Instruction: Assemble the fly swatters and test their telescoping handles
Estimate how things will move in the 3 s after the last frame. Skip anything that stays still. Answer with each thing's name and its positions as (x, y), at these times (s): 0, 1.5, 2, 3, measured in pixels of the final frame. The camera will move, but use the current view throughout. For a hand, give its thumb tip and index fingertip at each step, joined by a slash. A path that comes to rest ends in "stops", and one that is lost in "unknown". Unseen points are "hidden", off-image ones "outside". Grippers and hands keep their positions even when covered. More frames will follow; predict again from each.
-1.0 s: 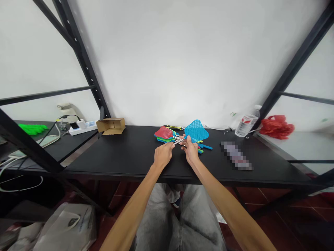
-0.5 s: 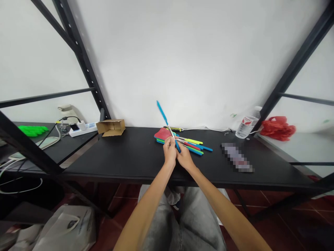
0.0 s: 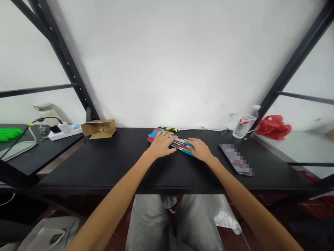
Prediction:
blue fly swatter: (170, 141) (137, 150) (133, 151) (125, 146)
bunch of colorful fly swatters: (174, 143) (140, 150) (137, 152) (135, 151)
left hand: (176, 149)/(178, 138) (144, 149)/(141, 148) (138, 148)/(135, 145) (120, 150)/(117, 151)
right hand: (188, 145)/(185, 139) (126, 169)/(138, 153) (172, 156)/(171, 154) (177, 154)/(174, 155)

